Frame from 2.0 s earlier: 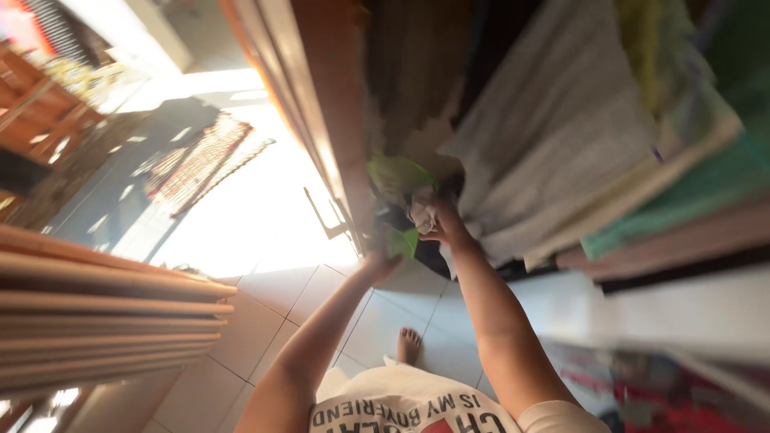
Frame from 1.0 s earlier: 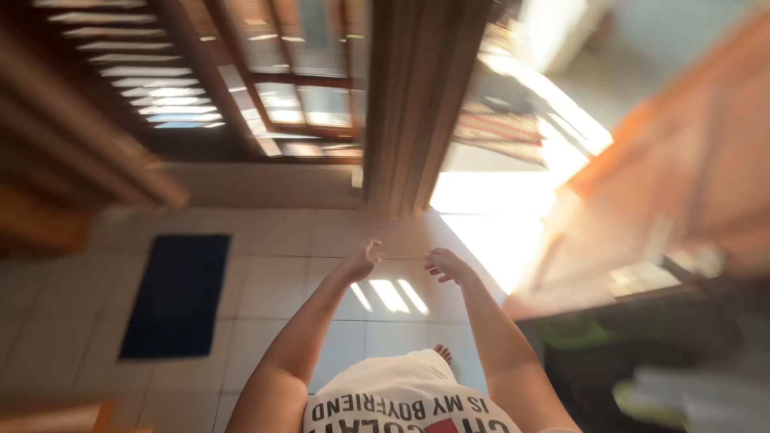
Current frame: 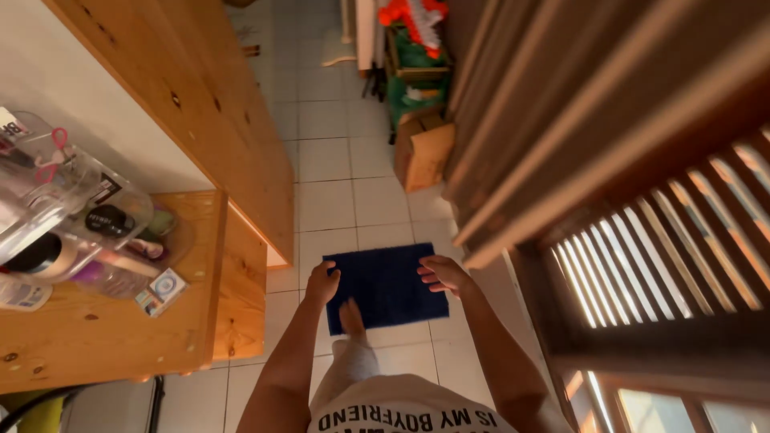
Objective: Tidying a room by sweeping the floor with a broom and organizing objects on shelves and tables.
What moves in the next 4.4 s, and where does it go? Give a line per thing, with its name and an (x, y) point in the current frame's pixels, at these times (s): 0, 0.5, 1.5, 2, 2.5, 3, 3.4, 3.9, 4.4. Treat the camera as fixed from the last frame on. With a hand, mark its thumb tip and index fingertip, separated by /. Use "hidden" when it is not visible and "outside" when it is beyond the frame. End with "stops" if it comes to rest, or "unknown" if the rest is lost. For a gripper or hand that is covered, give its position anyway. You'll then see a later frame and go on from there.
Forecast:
left hand: (340, 266)/(335, 259) (317, 129)/(312, 124) (256, 2)/(249, 3) outside outside outside outside outside outside
right hand: (424, 259)/(420, 261) (373, 123)/(373, 128) outside outside outside outside outside outside outside

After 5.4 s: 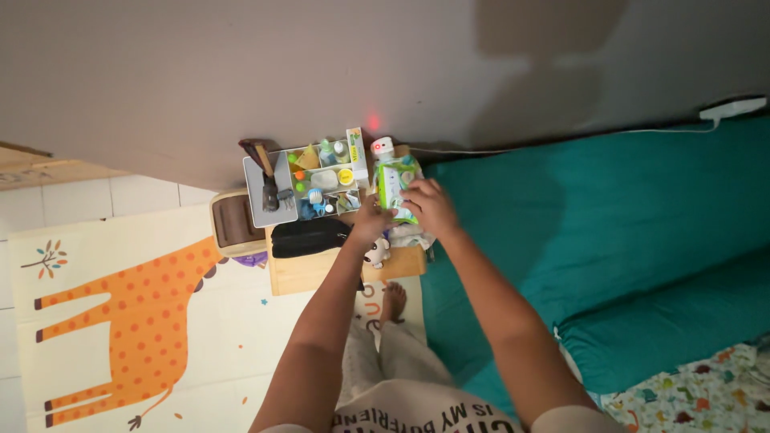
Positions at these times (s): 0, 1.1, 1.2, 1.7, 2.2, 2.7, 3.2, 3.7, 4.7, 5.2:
green wet wipes pack: (397, 190) (387, 192) (388, 191) (382, 187) (377, 186) (376, 198) (381, 188) (382, 195) (391, 201) (358, 243)
white wet wipe: hidden hidden hidden hidden hidden (393, 174) (404, 200) (416, 227) (428, 220) (268, 258)
white wet wipe: hidden hidden hidden hidden hidden hidden hidden (384, 187) (412, 201) (228, 275)
left hand: (396, 210)/(388, 197) (383, 176)/(378, 173) (386, 177)/(377, 172) (388, 183)/(375, 175) (382, 184)/(371, 178) (356, 179)/(356, 174) (367, 175)/(362, 171) (360, 176)/(351, 179) (387, 186)/(372, 175) (214, 252)/(221, 235)
right hand: (403, 205)/(402, 193) (394, 193)/(396, 191) (393, 192)/(395, 192) (391, 194)/(398, 193) (388, 196)/(394, 194) (417, 169)/(416, 166) (385, 191)/(390, 188) (400, 183)/(401, 181) (429, 179)/(427, 182) (233, 225)/(227, 224)

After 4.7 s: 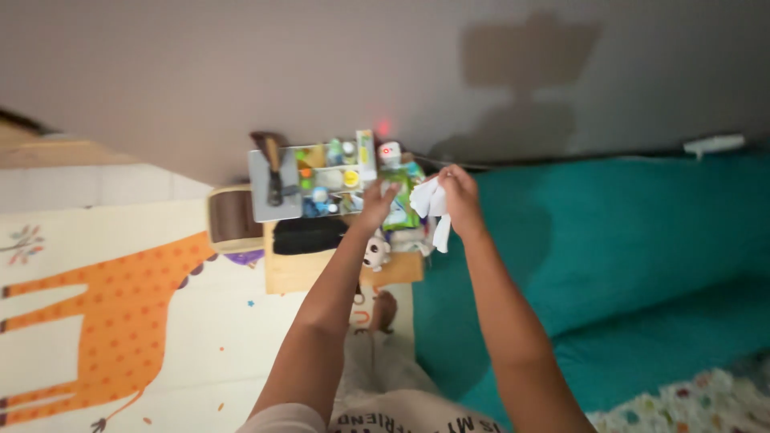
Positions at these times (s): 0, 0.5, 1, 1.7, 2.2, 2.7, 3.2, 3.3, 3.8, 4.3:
green wet wipes pack: (398, 200) (374, 231) hidden hidden hidden hidden hidden hidden hidden hidden
white wet wipe: (438, 216) (280, 242) outside outside outside outside outside outside outside outside
white wet wipe: (423, 197) (238, 257) outside outside outside outside outside outside outside outside
left hand: (395, 185)/(380, 175) (226, 231)/(234, 215) outside outside outside outside outside outside outside outside
right hand: (442, 177)/(440, 179) (250, 205)/(243, 203) outside outside outside outside outside outside outside outside

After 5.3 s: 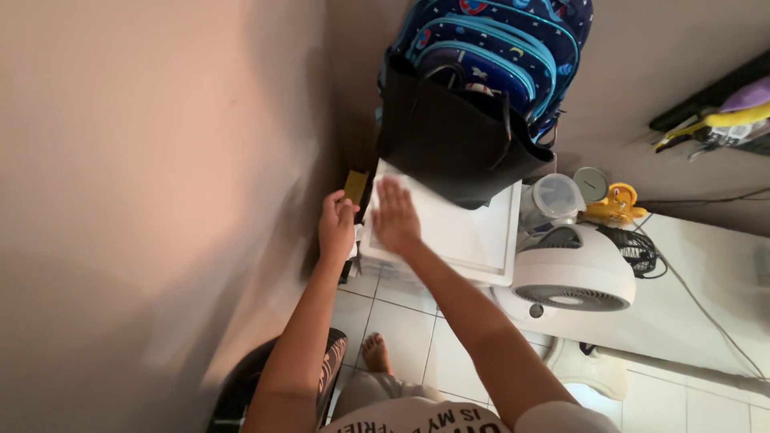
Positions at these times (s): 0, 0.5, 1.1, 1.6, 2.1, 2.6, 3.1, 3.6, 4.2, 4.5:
white wet wipe: (392, 183) (496, 226) (511, 185) (504, 188) (497, 190) (443, 217) (425, 243) (420, 241) (414, 240) (423, 234)
white wet wipe: (355, 244) (417, 244) (423, 234) (434, 234) (439, 241) (406, 242) (373, 249) (365, 259) (385, 267) (397, 276)
left hand: (348, 201)/(344, 193) (423, 202)/(419, 191) (427, 197)/(426, 186) (439, 199)/(438, 187) (447, 203)/(444, 191) (404, 204)/(404, 193) (364, 210)/(363, 198) (361, 213)/(360, 201) (406, 234)/(404, 233) (409, 241)/(419, 227)
right hand: (373, 210)/(380, 181) (468, 245)/(489, 223) (502, 205)/(503, 195) (494, 182)/(502, 153) (483, 213)/(489, 194) (438, 241)/(436, 225) (432, 258)/(425, 253) (449, 256)/(447, 253) (427, 238)/(425, 225) (426, 233)/(427, 224)

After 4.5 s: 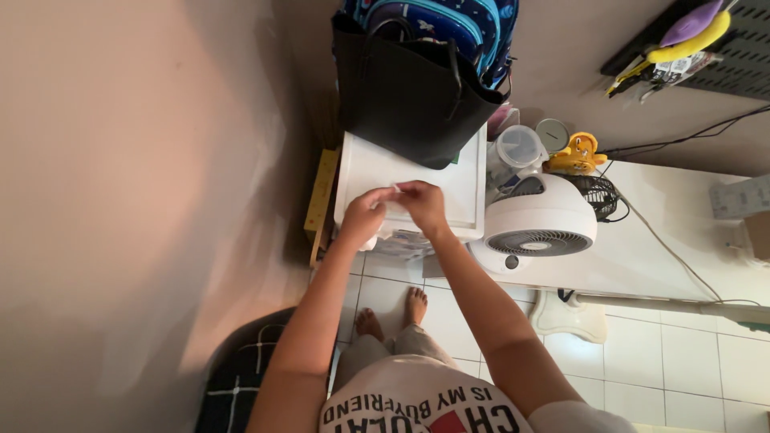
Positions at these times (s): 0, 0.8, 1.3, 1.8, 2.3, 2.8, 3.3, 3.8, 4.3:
white wet wipe: (395, 196) hidden hidden (342, 205) (442, 206) (584, 274) (590, 292) (604, 274) (575, 255)
white wet wipe: (373, 238) (328, 234) (352, 230) (326, 233) (408, 245) (545, 297) (549, 310) (547, 291) (579, 275)
left hand: (382, 203)/(390, 188) (325, 199)/(328, 191) (359, 182)/(361, 175) (327, 190)/(328, 182) (433, 220)/(431, 216) (578, 271)/(574, 267) (563, 291)/(559, 287) (560, 274)/(559, 274) (580, 250)/(576, 254)
right hand: (398, 195)/(398, 186) (365, 192)/(355, 183) (467, 230)/(458, 226) (357, 210)/(346, 209) (451, 206)/(449, 190) (602, 287)/(594, 279) (587, 289)/(590, 284) (607, 273)/(606, 269) (608, 273)/(602, 272)

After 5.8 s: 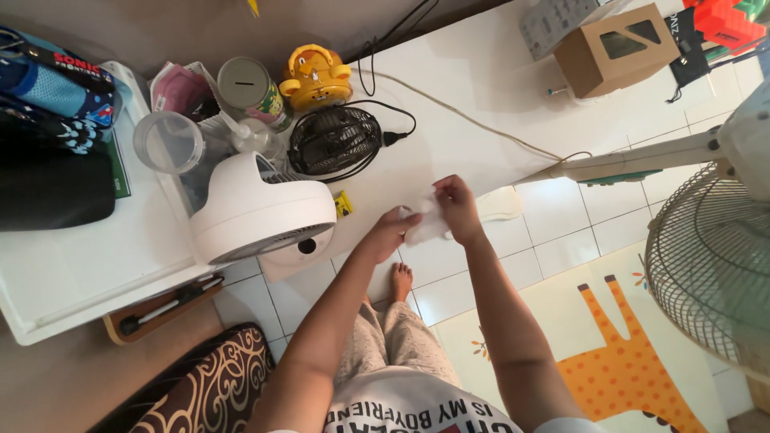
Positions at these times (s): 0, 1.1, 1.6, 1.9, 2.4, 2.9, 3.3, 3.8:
white wet wipe: (403, 213) (359, 205) (379, 202) (389, 191) (421, 143) (400, 139) (418, 150) hidden
white wet wipe: (426, 220) (376, 176) (391, 205) (483, 160) (431, 142) (385, 85) (495, 121) (467, 118)
black fan plug and cord: (393, 138) (393, 138) (393, 138) (393, 138) (406, 119) (394, 131) (403, 129) (400, 141)
left hand: (416, 217)/(416, 211) (369, 203)/(360, 193) (373, 194)/(375, 196) (383, 189)/(393, 177) (416, 136)/(414, 110) (404, 142)/(402, 127) (409, 144)/(410, 123) (407, 153)/(407, 131)
right hand: (440, 189)/(438, 185) (366, 203)/(368, 174) (384, 235)/(387, 202) (462, 175)/(477, 158) (407, 173)/(413, 153) (381, 119)/(376, 86) (474, 139)/(488, 115) (456, 137)/(467, 114)

